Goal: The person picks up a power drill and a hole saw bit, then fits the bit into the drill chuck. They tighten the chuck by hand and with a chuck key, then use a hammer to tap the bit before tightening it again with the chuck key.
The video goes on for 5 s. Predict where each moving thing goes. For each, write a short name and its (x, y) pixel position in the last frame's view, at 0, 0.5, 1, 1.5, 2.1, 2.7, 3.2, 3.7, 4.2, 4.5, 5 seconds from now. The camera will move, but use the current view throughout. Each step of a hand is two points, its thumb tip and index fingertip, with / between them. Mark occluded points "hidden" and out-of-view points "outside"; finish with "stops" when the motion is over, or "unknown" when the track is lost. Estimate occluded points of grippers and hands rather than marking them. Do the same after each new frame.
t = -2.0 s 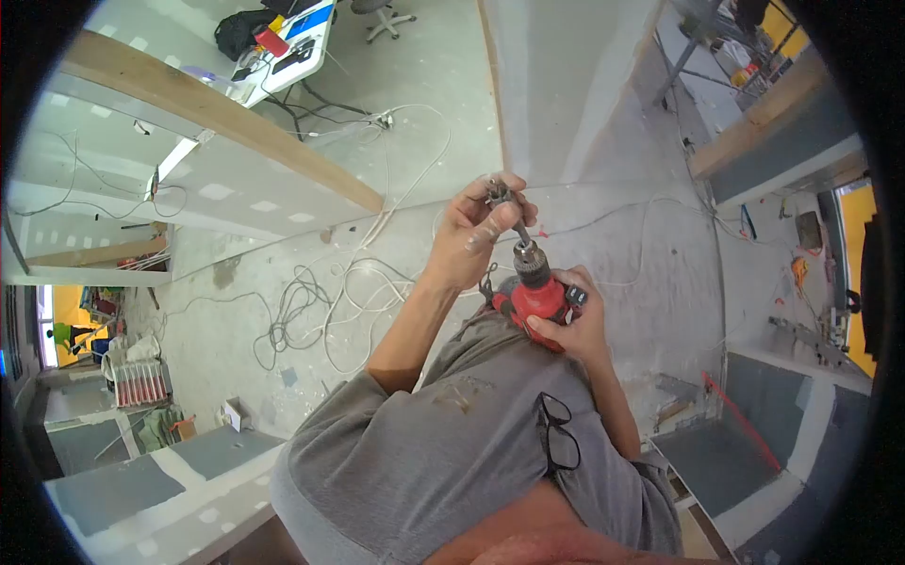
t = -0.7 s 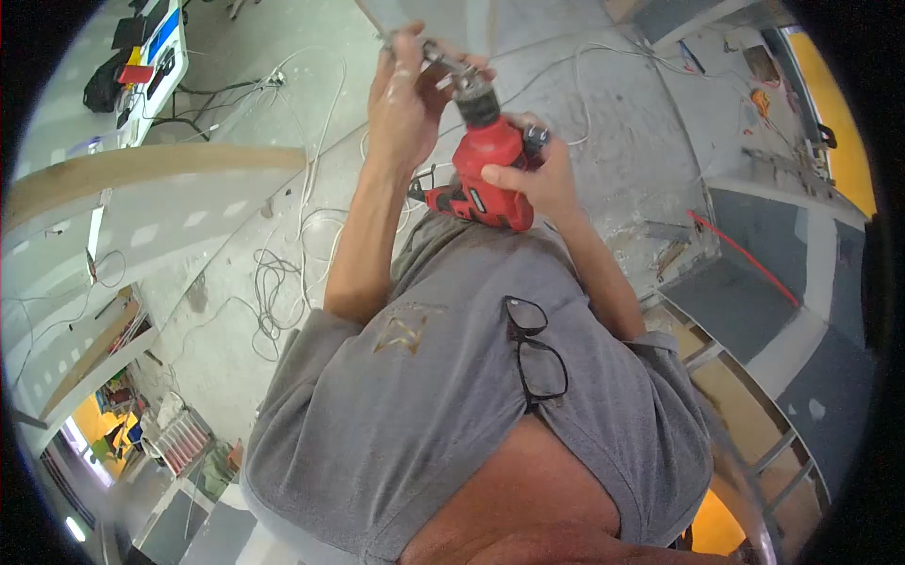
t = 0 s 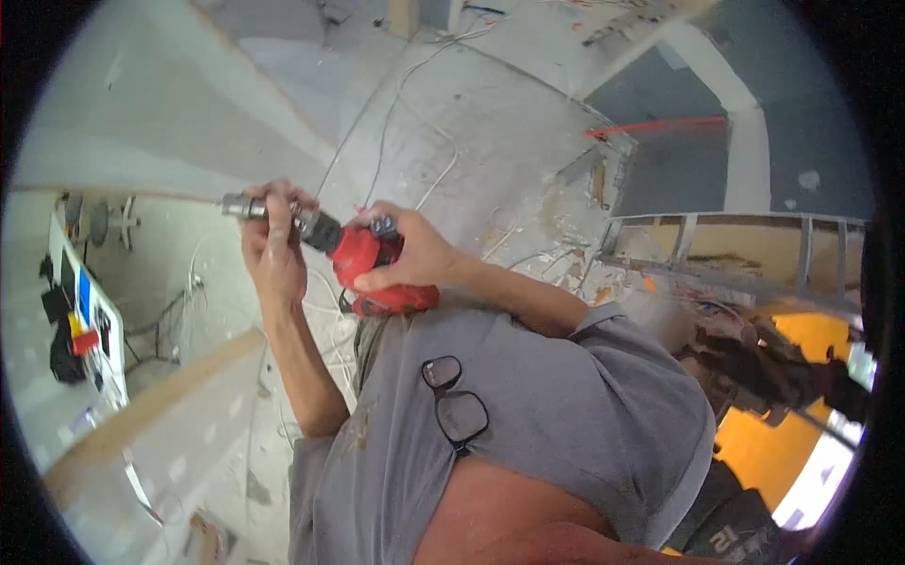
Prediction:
red corded power drill: (362, 260) (364, 256) (382, 244) (385, 235) (349, 264) (344, 260) (348, 254) (355, 257) (354, 259) (356, 254) (348, 251)
metal hole saw bit: (246, 206) (253, 194) (262, 180) (241, 196) (227, 193) (220, 205) (233, 253) (231, 257) (232, 202) (253, 199) (259, 203)
left hand: (273, 194)/(272, 183) (317, 219)/(279, 176) (331, 220)/(291, 172) (285, 204)/(268, 189) (219, 200)/(269, 190) (227, 207)/(254, 193) (290, 268)/(260, 241) (238, 268)/(261, 244) (219, 202)/(272, 200) (249, 207)/(298, 198) (296, 243)/(284, 169)
right hand: (363, 281)/(356, 230) (370, 282)/(365, 227) (383, 270)/(380, 215) (383, 262)/(378, 209) (358, 287)/(346, 232) (354, 280)/(341, 227) (358, 277)/(345, 224) (365, 279)/(350, 226) (364, 279)/(351, 226) (365, 275)/(350, 223) (368, 273)/(356, 221)

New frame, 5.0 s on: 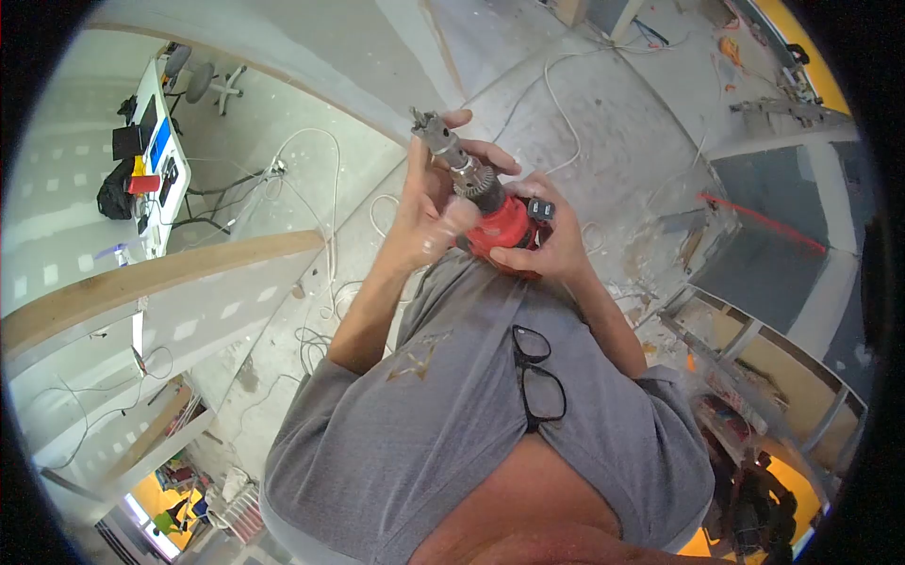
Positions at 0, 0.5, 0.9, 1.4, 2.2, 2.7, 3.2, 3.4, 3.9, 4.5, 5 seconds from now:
red corded power drill: (498, 223) (501, 234) (507, 235) (549, 232) (671, 263) (708, 179) (760, 79) (761, 75) (806, 69) hidden hidden
metal hole saw bit: (436, 136) (439, 144) (455, 138) (516, 132) (691, 174) (714, 107) (763, 38) (761, 43) hidden hidden hidden
left hand: (470, 200)/(468, 112) (498, 201)/(454, 117) (508, 211)/(455, 108) (555, 217)/(514, 97) (700, 228)/(688, 146) (737, 135)/(718, 78) (768, 67)/(762, 40) (766, 49)/(755, 26) unknown
right hand: (498, 249)/(507, 193) (497, 260)/(509, 202) (502, 261)/(514, 205) (536, 258)/(552, 204) (642, 280)/(665, 233) (706, 191)/(716, 166) (748, 89)/(756, 84) (760, 78)/(765, 74) (800, 73)/(800, 68) unknown

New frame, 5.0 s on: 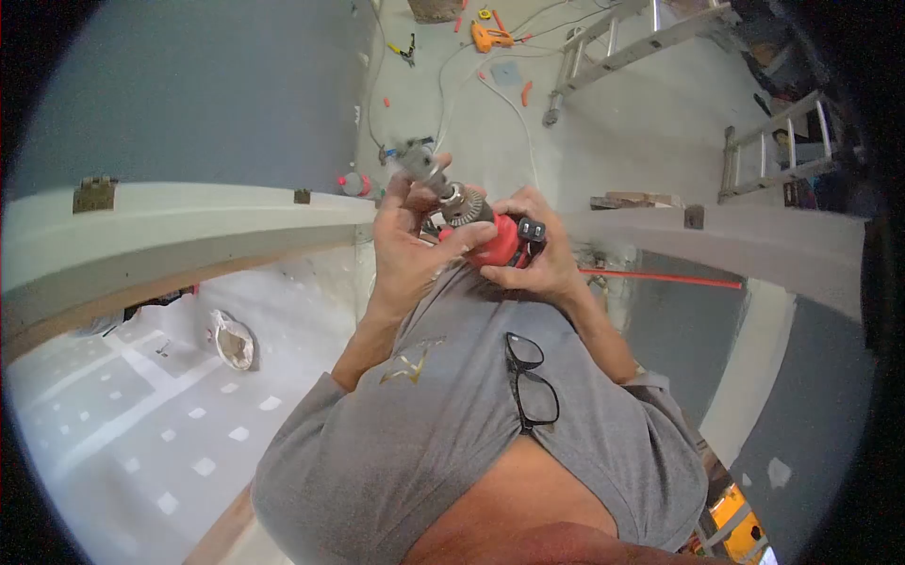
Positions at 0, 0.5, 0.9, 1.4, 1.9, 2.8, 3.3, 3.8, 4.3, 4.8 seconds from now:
red corded power drill: (492, 240) (444, 99) (467, 37) outside outside (448, 48) (444, 71) (443, 75) (455, 58) (458, 58)
metal hole saw bit: (419, 162) (386, 32) outside outside outside (430, 30) (448, 46) (454, 45) stops
left hand: (488, 231)/(444, 159) (423, 57)/(423, 40) (449, 2)/outside outside outside (440, 31)/(436, 31) (454, 47)/(448, 47) (460, 48)/(450, 43) (458, 44)/(457, 40) (462, 44)/(459, 41)
right hand: (487, 269)/(495, 212) (441, 134)/(459, 82) (467, 60)/(470, 34) outside (453, 8)/(457, 17) (442, 39)/(437, 38) (457, 57)/(451, 53) stops

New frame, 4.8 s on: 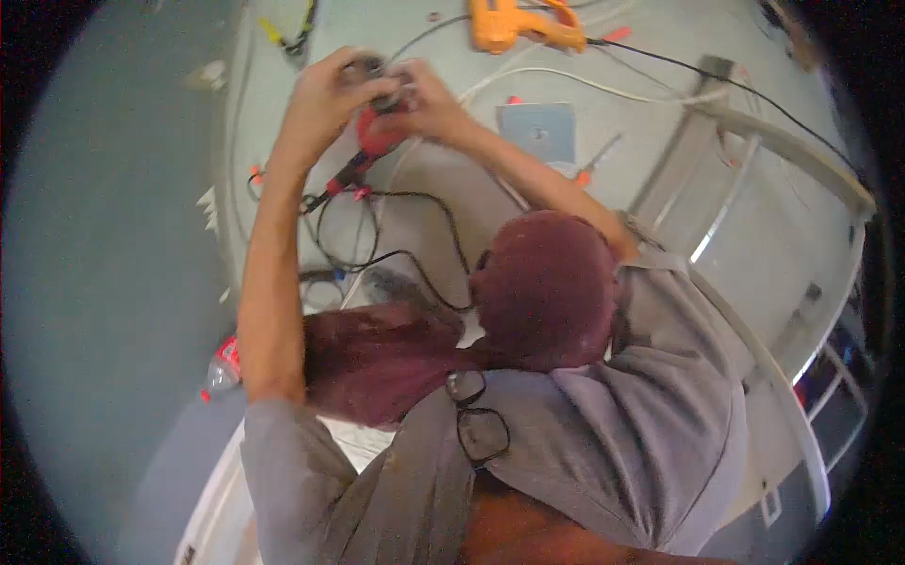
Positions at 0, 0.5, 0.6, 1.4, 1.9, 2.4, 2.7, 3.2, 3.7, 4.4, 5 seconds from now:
red corded power drill: (376, 133) (397, 135) (400, 139) (398, 137) (395, 141) (393, 140) (395, 133) (397, 132) (391, 135) (382, 118) (367, 161)
metal hole saw bit: (368, 69) (393, 80) (394, 80) (393, 73) (392, 73) (389, 72) (391, 73) (387, 73) (379, 69) (401, 56) (333, 82)
left hand: (391, 79)/(382, 59) (418, 92)/(407, 73) (421, 91)/(408, 71) (414, 82)/(408, 59) (411, 83)/(405, 61) (409, 85)/(402, 62) (410, 85)/(399, 64) (408, 84)/(399, 62) (404, 82)/(391, 59) (413, 136)/(391, 100) (399, 161)/(363, 159)
right hand: (378, 119)/(381, 82) (396, 130)/(393, 91) (396, 126)/(399, 89) (400, 119)/(407, 71) (400, 118)/(405, 81) (394, 123)/(400, 86) (396, 118)/(406, 81) (393, 118)/(401, 73) (397, 112)/(396, 80) (392, 103)/(382, 72) (340, 138)/(341, 119)

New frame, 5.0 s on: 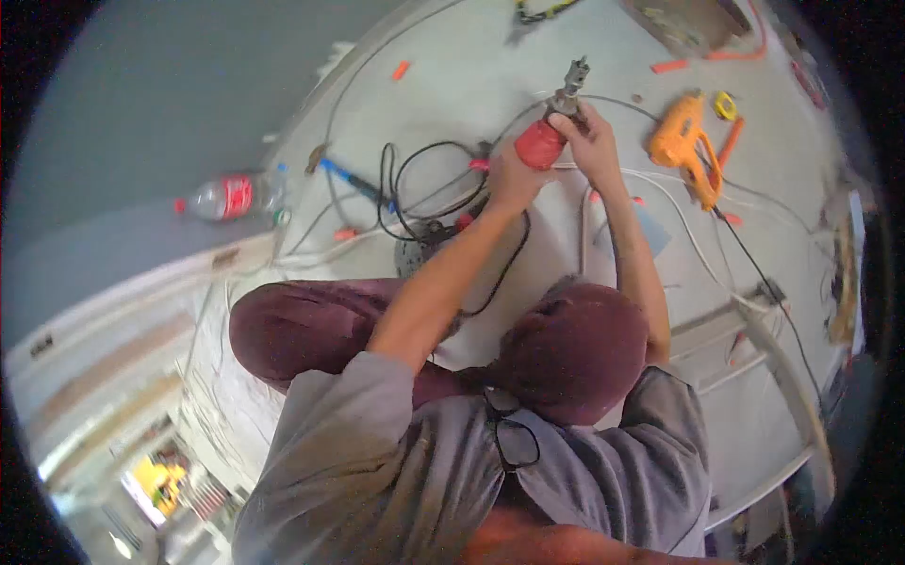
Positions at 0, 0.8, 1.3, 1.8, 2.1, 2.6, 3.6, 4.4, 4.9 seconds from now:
red corded power drill: (539, 145) (489, 185) (478, 181) (489, 160) (480, 177) (488, 190) stops
metal hole saw bit: (575, 75) (486, 94) (472, 95) (479, 99) (471, 99) stops
blue-handled claw hammer: (348, 178) (348, 178) (348, 178) (339, 173) (341, 174) (326, 129) (565, 151) (535, 144) (537, 145)
left hand: (553, 167)/(526, 140) (487, 145)/(473, 157) (467, 109)/(487, 115) (484, 107)/(493, 124) (474, 105)/(487, 116) (479, 114)/(494, 122) (471, 106)/(488, 113) stops
right hand: (553, 114)/(557, 102) (486, 127)/(486, 120) (482, 127)/(492, 122) (344, 194)/(362, 174) (348, 191)/(356, 170) (337, 138)/(348, 126) (559, 161)/(568, 170) (532, 149)/(538, 159) (535, 152)/(539, 164)

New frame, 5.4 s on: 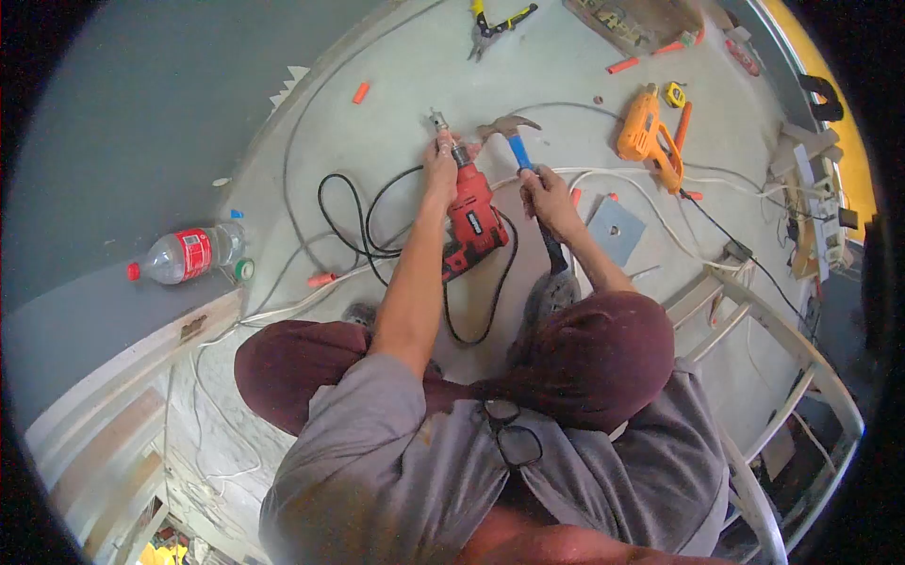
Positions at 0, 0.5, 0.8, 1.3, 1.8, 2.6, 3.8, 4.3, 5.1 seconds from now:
red corded power drill: (471, 209) (475, 209) (475, 209) (478, 214) (482, 219) (486, 220) (484, 219) (487, 221) (491, 226)
metal hole saw bit: (440, 123) (441, 124) (446, 122) (448, 121) (449, 122) (450, 127) (455, 127) stops
blue-handled claw hammer: (523, 160) (528, 190) (529, 183) (515, 173) (517, 166) (515, 167) (541, 171) (536, 162) (522, 163)
left hand: (445, 126)/(460, 133) (475, 142)/(459, 130) (473, 146)/(462, 129) (451, 122)/(466, 130) (451, 124)/(468, 134) (453, 130)/(472, 141) (460, 131)/(477, 140) (457, 130)/(474, 142) (455, 135)/(476, 148)
right hand: (524, 174)/(524, 184) (528, 194)/(528, 205) (530, 190)/(530, 202) (522, 175)/(517, 188) (519, 169)/(516, 181) (521, 171)/(519, 185) (548, 171)/(543, 184) (536, 163)/(526, 183) (527, 162)/(520, 181)

